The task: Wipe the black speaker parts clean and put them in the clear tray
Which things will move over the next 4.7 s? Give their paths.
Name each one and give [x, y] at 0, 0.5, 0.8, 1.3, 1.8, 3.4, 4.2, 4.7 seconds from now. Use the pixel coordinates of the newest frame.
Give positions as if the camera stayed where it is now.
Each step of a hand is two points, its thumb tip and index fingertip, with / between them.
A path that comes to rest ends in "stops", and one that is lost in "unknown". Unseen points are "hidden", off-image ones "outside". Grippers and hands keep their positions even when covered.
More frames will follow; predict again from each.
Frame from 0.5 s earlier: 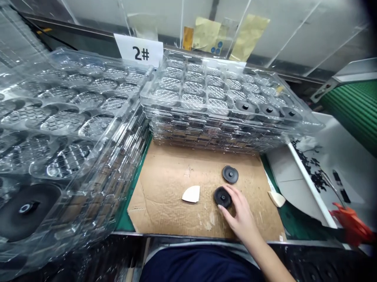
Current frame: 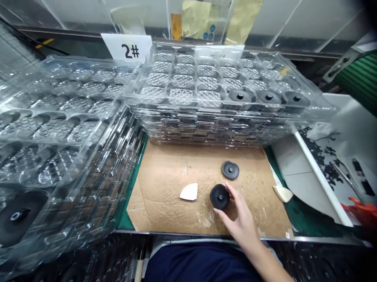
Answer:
black oval speaker part: [220, 197] [210, 211] [195, 223] [160, 217] [165, 214] hidden [178, 222] [183, 211]
white wedge sponge: [189, 192] [189, 192] [189, 192] [186, 188] [187, 198] outside [194, 195] [175, 232]
right hand: [219, 207]/[226, 185] [209, 228]/[217, 190] [197, 261]/[199, 198] [191, 188]/[187, 183] [189, 208]/[179, 195] [258, 267]/[232, 269] [194, 203]/[188, 194] [193, 249]/[177, 229]

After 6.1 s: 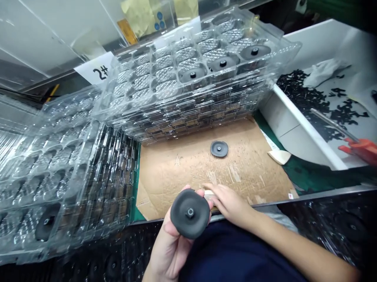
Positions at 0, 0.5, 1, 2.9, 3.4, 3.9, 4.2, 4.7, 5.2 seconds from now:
black oval speaker part: [190, 213] [184, 217] [164, 218] [212, 202] [203, 208] [194, 213] [164, 222] [158, 224] [166, 222]
white wedge sponge: [209, 194] [183, 199] [135, 209] [224, 195] [206, 196] [173, 197] [205, 191] [202, 190] [203, 190]
left hand: [167, 225]/[185, 191] [174, 215]/[182, 206] [151, 225]/[174, 199] [189, 208]/[205, 178] unknown
right hand: [215, 192]/[204, 182] [185, 202]/[170, 202] [160, 206]/[140, 210] [229, 190]/[218, 181] [236, 197]/[213, 200] [205, 203]/[181, 202] [212, 188]/[203, 184] [208, 188]/[200, 183] [208, 188]/[200, 183]

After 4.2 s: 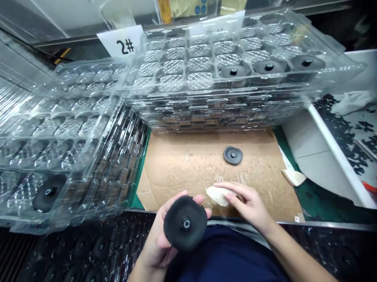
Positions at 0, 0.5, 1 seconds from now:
white wedge sponge: [217, 195] [209, 192] [210, 192]
left hand: [159, 244]/[184, 195] [159, 242]/[182, 195] [171, 225]/[189, 193]
right hand: [225, 194]/[215, 187] [216, 192]/[208, 185] [216, 192]/[208, 185]

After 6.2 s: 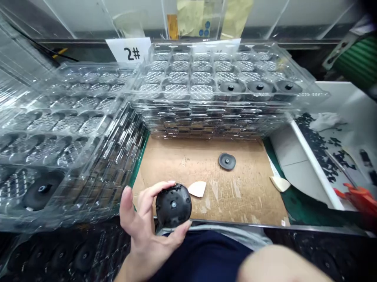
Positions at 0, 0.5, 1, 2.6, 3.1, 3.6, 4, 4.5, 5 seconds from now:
black oval speaker part: hidden [185, 206] [201, 228] hidden hidden hidden hidden hidden [10, 180]
black oval speaker part: hidden outside outside outside hidden hidden [197, 200] [186, 195] [196, 205]

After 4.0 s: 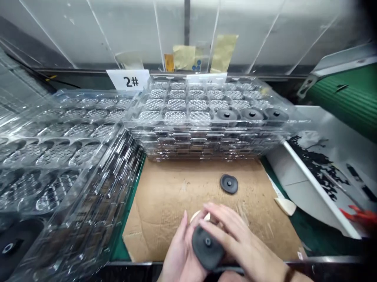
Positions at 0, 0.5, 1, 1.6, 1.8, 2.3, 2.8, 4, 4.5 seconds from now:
black oval speaker part: [207, 244] [193, 237] [208, 253] [221, 259] [220, 266] [172, 229] [176, 228] [206, 228] [200, 200]
white wedge sponge: [199, 215] [199, 215] [199, 215] [199, 215] [199, 215] [199, 220] [198, 236] hidden hidden
left hand: [192, 215]/[208, 209] [176, 223]/[186, 205] [194, 233]/[198, 221] [209, 240]/[227, 241] [202, 256]/[233, 256] [157, 240]/[164, 212] [160, 240]/[167, 212] [207, 227]/[206, 211] [194, 196]/[198, 188]
right hand: [214, 275]/[201, 226] [196, 261]/[201, 207] [214, 276]/[212, 227] outside/[222, 228] outside/[216, 235] [202, 231]/[194, 212] [205, 237]/[196, 232] unknown

